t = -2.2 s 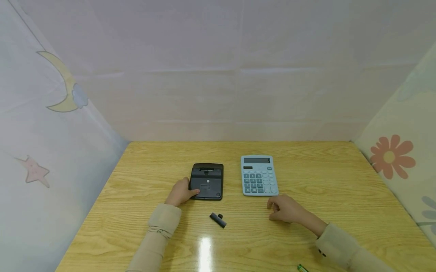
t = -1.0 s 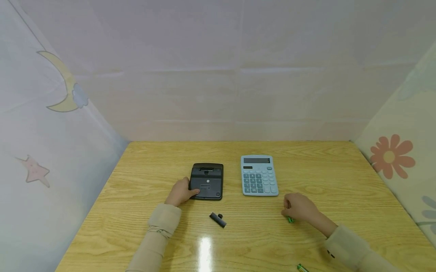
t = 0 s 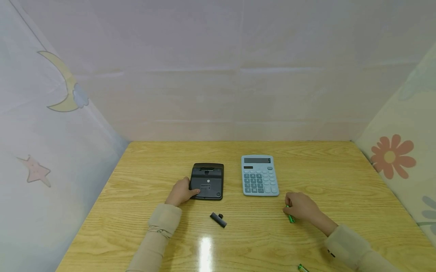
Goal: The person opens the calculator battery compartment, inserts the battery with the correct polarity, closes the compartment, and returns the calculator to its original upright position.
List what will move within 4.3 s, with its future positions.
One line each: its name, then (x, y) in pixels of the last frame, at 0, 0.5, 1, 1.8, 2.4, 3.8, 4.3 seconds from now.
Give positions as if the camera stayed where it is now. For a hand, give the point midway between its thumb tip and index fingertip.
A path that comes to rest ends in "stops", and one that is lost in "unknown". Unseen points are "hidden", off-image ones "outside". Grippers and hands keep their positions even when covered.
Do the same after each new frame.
green battery: (290, 217) (290, 216) (286, 215) (271, 202) (260, 194) (232, 178) (223, 172)
right hand: (291, 211) (291, 210) (287, 207) (272, 194) (261, 187) (233, 171) (224, 165)

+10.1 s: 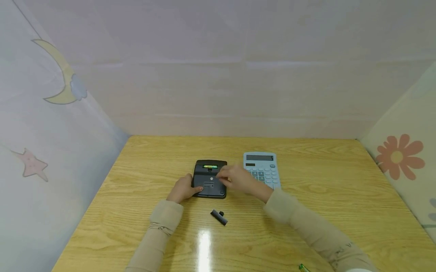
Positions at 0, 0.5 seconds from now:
right hand: (222, 181) (220, 200)

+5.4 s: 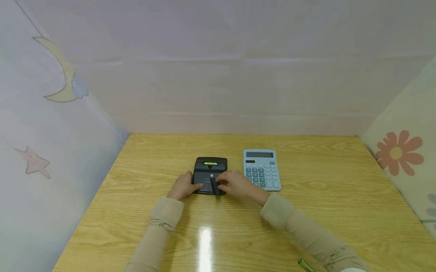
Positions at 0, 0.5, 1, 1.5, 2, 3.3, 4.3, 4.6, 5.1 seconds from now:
black battery cover: (215, 187) (213, 182) (214, 181) (214, 179) (215, 178) (218, 165) (215, 165) (213, 163) (208, 161)
right hand: (221, 186) (220, 183) (220, 182) (220, 181) (220, 180) (222, 164) (216, 168) (214, 164) (211, 159)

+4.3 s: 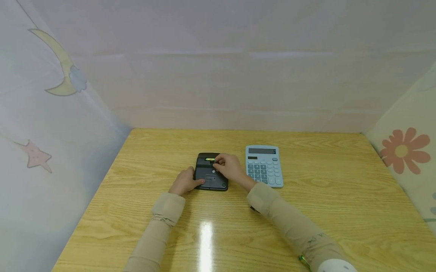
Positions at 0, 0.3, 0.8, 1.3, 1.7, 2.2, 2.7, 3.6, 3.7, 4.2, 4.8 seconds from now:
black battery cover: (217, 162) (215, 159) stops
right hand: (218, 164) (215, 160) (213, 155) (213, 158) (214, 159) (215, 158) (214, 161) (216, 167) (215, 167) (215, 166) (225, 167)

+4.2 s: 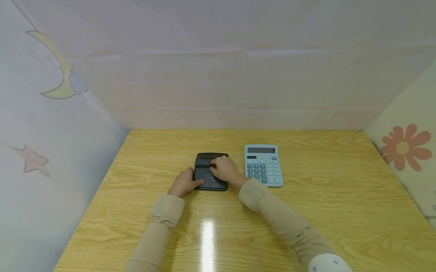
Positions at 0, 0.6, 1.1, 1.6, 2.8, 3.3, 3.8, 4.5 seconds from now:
left hand: (203, 180) (204, 180) (203, 180) (203, 180) (203, 180) (204, 177) (211, 165) (211, 160)
right hand: (214, 166) (223, 167) (230, 165) (228, 166) (228, 163) (228, 161) (227, 160) (222, 157)

